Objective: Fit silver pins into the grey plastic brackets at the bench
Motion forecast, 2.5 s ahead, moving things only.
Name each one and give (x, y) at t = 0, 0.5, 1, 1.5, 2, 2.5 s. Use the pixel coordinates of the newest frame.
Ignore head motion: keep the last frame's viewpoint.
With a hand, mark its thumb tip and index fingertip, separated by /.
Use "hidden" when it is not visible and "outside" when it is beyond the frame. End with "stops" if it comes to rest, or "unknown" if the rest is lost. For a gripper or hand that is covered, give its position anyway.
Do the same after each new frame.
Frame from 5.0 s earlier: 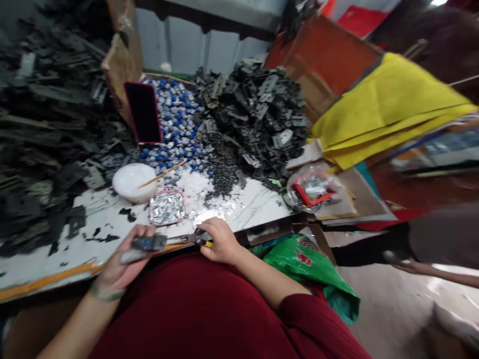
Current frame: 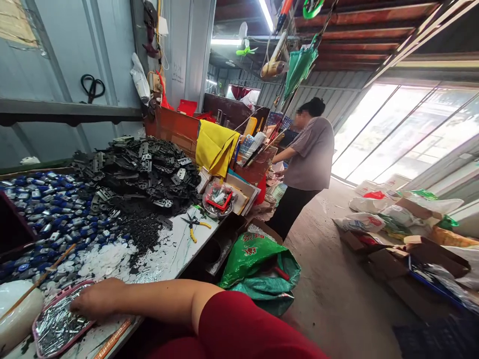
grey plastic bracket: hidden hidden hidden outside outside (37, 348)
right hand: (72, 315)/(77, 314) (64, 324)/(74, 317) (79, 296)/(74, 302) (69, 300)/(66, 306) (82, 296)/(76, 302) (55, 309)/(52, 307)

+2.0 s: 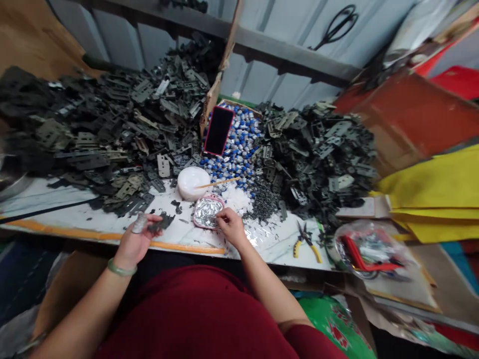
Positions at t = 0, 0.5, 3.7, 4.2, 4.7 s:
grey plastic bracket: (161, 222) (200, 229) hidden hidden (197, 247)
left hand: (153, 217)/(153, 220) (205, 231)/(199, 225) unknown
right hand: (218, 218)/(215, 218) (214, 218)/(212, 214) (204, 244)/(201, 241) stops

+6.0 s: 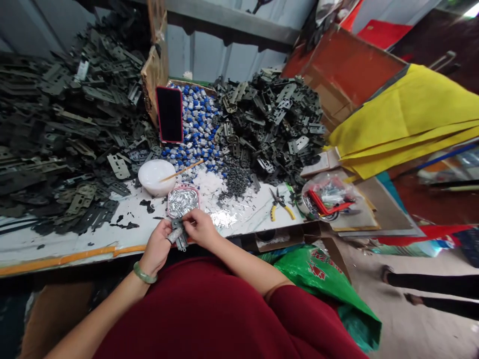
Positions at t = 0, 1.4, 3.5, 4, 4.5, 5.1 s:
grey plastic bracket: (179, 232) (189, 233) hidden hidden (183, 229) (181, 235)
left hand: (185, 233)/(175, 227) (196, 231)/(187, 225) unknown
right hand: (185, 223)/(181, 222) (195, 221)/(195, 224) unknown

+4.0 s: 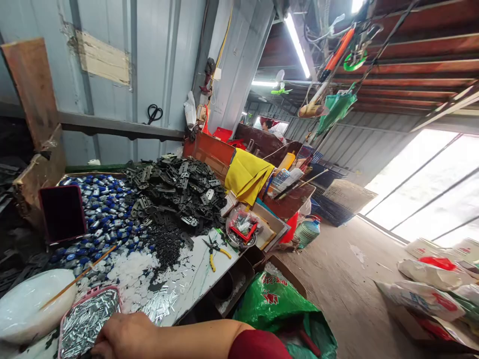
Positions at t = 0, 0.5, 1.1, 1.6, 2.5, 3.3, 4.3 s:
small blue and silver motor: hidden hidden hidden hidden (78, 355) (84, 354) (92, 353)
right hand: outside/(98, 345) (92, 350)/(96, 339) (123, 243)/(122, 245) (124, 245)/(121, 243) (67, 358)/(70, 348) (168, 282)/(164, 281) (186, 262)/(183, 264)

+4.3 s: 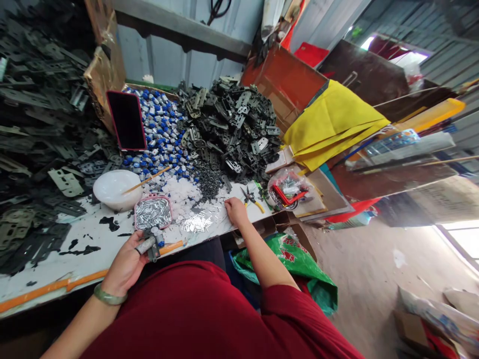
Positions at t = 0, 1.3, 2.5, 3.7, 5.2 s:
grey plastic bracket: (151, 243) (144, 245) (113, 233) (137, 242) (145, 255)
grey plastic cover plate: hidden hidden hidden (211, 151) (150, 245)
small blue and silver motor: (158, 237) (154, 243) (123, 229) (146, 238) hidden
small white gear: hidden (151, 230) (117, 217) (141, 227) hidden
left hand: (158, 240)/(152, 232) (152, 241)/(149, 233) (119, 228)/(116, 221) (141, 235)/(140, 228) (158, 241)/(159, 236)
right hand: (225, 203)/(222, 204) (151, 217)/(158, 213) (155, 154)/(161, 164) (209, 157)/(210, 157) (184, 210)/(187, 214)

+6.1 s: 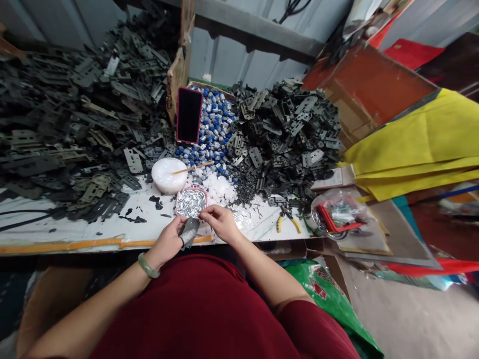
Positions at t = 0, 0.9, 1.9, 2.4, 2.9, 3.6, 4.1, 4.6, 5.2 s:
grey plastic bracket: (187, 235) (183, 241) (187, 246) (186, 249) (175, 225) (166, 230) (150, 227) hidden hidden
grey plastic cover plate: (191, 229) (188, 236) (191, 243) (190, 245) (178, 219) (167, 227) (152, 221) hidden hidden
grey plastic bracket: hidden hidden hidden hidden hidden hidden (111, 203) (116, 200) (171, 223)
left hand: (198, 234)/(195, 223) (194, 227)/(197, 229) (189, 242)/(187, 241) (189, 248)/(187, 245) (177, 214)/(179, 215) (174, 218)/(173, 217) (154, 222)/(152, 224) (110, 210)/(116, 209) (178, 224)/(175, 216)
right hand: (200, 215)/(198, 218) (230, 207)/(227, 207) (190, 234)/(195, 236) (186, 261)/(193, 241) (178, 220)/(185, 233) (158, 246)/(163, 226) (165, 240)/(166, 223) (196, 203)/(195, 204) (193, 205)/(190, 207)

